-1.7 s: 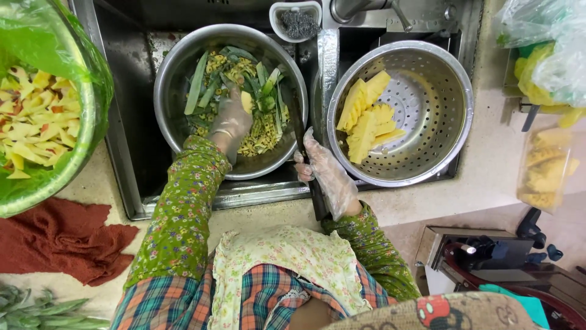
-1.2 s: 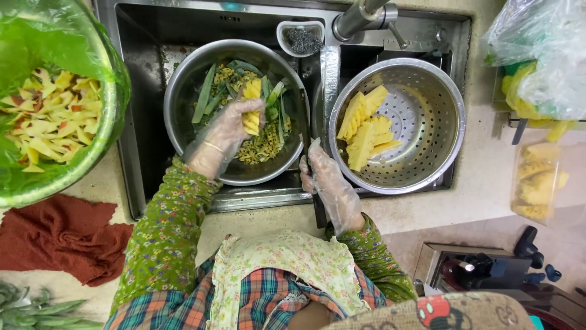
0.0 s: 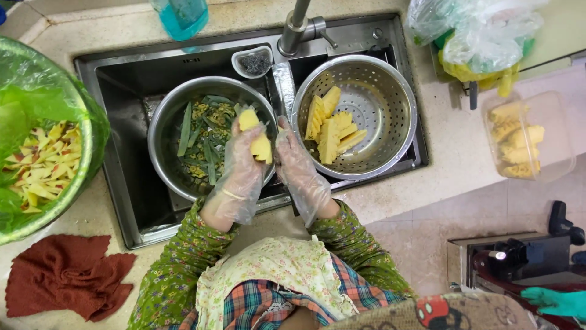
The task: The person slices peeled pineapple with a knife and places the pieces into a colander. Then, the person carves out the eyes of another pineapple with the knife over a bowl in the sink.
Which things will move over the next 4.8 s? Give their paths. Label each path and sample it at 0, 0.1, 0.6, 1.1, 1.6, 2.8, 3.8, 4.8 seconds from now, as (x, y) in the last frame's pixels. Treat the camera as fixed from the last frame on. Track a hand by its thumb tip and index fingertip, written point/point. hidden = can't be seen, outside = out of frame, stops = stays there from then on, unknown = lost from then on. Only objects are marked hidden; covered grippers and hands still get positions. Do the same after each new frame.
dark-bladed knife: (282, 165) (276, 161) (268, 169) (233, 198) (241, 169) (250, 149) (259, 188) (261, 181)
peeled pineapple wedge: (255, 136) (244, 127) (343, 152) stops
whole pineapple with leafy crown: (35, 315) (35, 315) (35, 315) outside outside (230, 167) (254, 173) (261, 178)
left hand: (257, 127)/(250, 109) (253, 117)/(232, 93) (211, 178)/(177, 149) (45, 280)/outside (19, 299)/outside (248, 196)/(210, 159) (255, 177)/(253, 173) (272, 204)/(245, 166)
right hand: (276, 137)/(279, 120) (275, 141)/(273, 138) (272, 155)/(268, 168) (222, 203)/(220, 193) (234, 195)/(229, 186) (254, 184)/(250, 173) (289, 208)/(293, 207) (289, 211)/(293, 207)

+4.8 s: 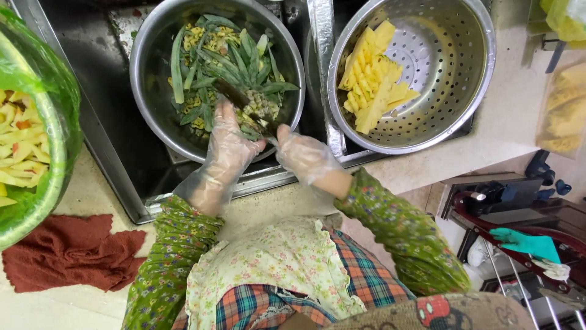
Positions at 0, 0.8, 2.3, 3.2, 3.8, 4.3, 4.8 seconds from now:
dark-bladed knife: (252, 112) (261, 107) (244, 137) (229, 115) (255, 125) (256, 116) (243, 116)
whole pineapple with leafy crown: (252, 108) (252, 114) (231, 115) (233, 111) (233, 114) (233, 112) (228, 114)
left hand: (267, 143)/(228, 93) (267, 146)/(230, 100) (256, 142)/(212, 97) (252, 143)/(210, 100) (253, 143)/(211, 99) (251, 143)/(211, 98) (255, 136)/(207, 98)
right hand: (288, 149)/(293, 144) (282, 145)/(295, 144) (279, 167)/(289, 165) (261, 141)/(265, 141) (275, 152)/(285, 148) (264, 133)/(261, 131) (287, 161)/(261, 125)

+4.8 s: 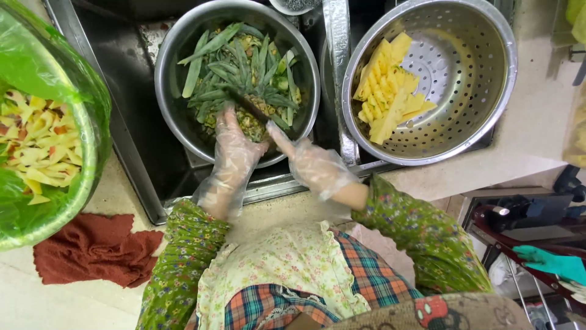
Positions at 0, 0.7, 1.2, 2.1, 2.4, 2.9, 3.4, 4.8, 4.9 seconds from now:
dark-bladed knife: (261, 116) (262, 114) (258, 109) (271, 117) (260, 133) (242, 101) (248, 98) (259, 119) (255, 109)
whole pineapple with leafy crown: (247, 115) (247, 101) (247, 107) (238, 108) (243, 107) (249, 101) (251, 103) (245, 106) (244, 106)
left hand: (272, 136)/(228, 98) (267, 125)/(228, 85) (263, 127)/(224, 89) (258, 133)/(213, 94) (267, 118)/(234, 96) (259, 123)/(230, 91) (266, 131)/(230, 86) (265, 128)/(219, 95) (265, 126)/(221, 94)
right hand: (302, 161)/(278, 125) (309, 154)/(281, 121) (299, 153)/(277, 118) (284, 132)/(278, 120) (290, 163)/(301, 159) (259, 127)/(275, 132) (270, 129)/(260, 120) (282, 144)/(283, 140) (279, 137)/(272, 132)

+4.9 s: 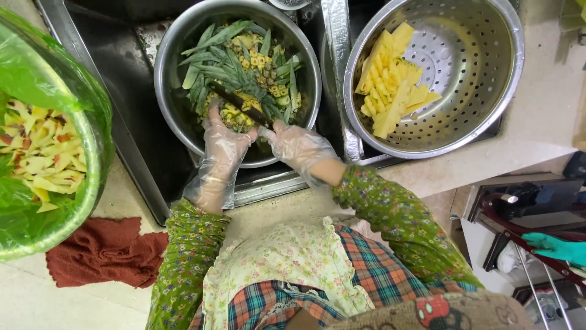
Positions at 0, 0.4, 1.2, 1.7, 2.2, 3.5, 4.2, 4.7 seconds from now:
dark-bladed knife: (251, 112) (267, 112) (259, 135) (254, 126) (262, 123) (261, 132) (251, 120) (254, 112)
whole pineapple with leafy crown: (239, 109) (240, 117) (241, 111) (240, 112) (244, 120) (242, 109) (240, 106) (247, 115)
left hand: (261, 128)/(216, 97) (254, 145)/(219, 99) (257, 126)/(224, 100) (261, 133)/(220, 102) (263, 138)/(219, 104) (265, 130)/(227, 103) (263, 127)/(228, 97) (265, 133)/(222, 99)
right hand: (275, 139)/(268, 135) (276, 123)/(277, 130) (283, 160)/(294, 155) (283, 151)/(266, 142) (274, 143)/(283, 140) (278, 154)/(295, 158) (273, 140)/(277, 131) (271, 133)/(263, 123)

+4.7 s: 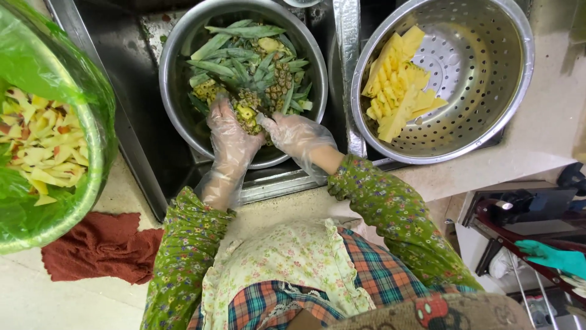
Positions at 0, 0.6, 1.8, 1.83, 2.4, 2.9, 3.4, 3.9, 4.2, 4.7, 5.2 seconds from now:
dark-bladed knife: (255, 106) (263, 108) (261, 123) (257, 118) (258, 115) (259, 126) (258, 122) (259, 112) (262, 112) (266, 107) (269, 107)
left hand: (266, 129)/(222, 92) (263, 133)/(225, 96) (270, 123)/(236, 93) (268, 122)/(235, 93) (269, 124)/(237, 91) (267, 129)/(222, 90) (262, 129)/(228, 95) (263, 131)/(221, 90) (262, 130)/(221, 90) (261, 128)/(220, 87) (248, 154)/(244, 98)
right hand: (272, 128)/(264, 118) (271, 116)/(284, 129) (297, 152)/(303, 142) (295, 149)/(298, 137) (285, 145)/(297, 137) (297, 159)/(288, 146) (282, 149)/(297, 147) (288, 140)/(283, 130) (279, 131)/(289, 128) (280, 125)/(289, 124) (282, 121)/(292, 131)

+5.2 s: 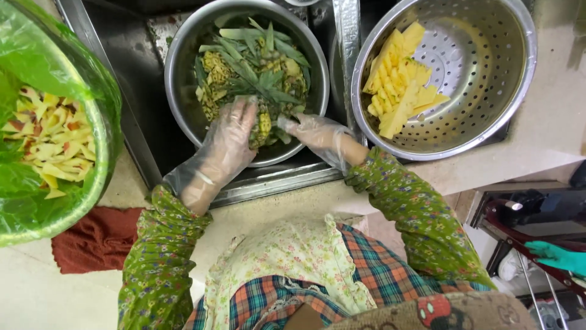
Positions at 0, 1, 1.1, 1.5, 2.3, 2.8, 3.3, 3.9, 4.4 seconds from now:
dark-bladed knife: (275, 112) (241, 115) (248, 119) (238, 111) (255, 109) (268, 109) (271, 137) (262, 110) (270, 131)
left hand: (253, 156)/(248, 102) (258, 127)/(257, 123) (267, 130)/(253, 116) (270, 127)/(247, 102) (275, 139)/(239, 104) (275, 141)/(239, 104) (268, 129)/(233, 102) (273, 133)/(233, 103) (272, 140)/(256, 117)
right hand: (287, 125)/(296, 135) (262, 139)/(275, 137) (275, 147)/(288, 146) (263, 133)/(278, 133) (274, 132)/(287, 136) (277, 122)/(287, 129) (290, 160)/(308, 159) (280, 132)/(291, 139) (296, 160)/(310, 161)

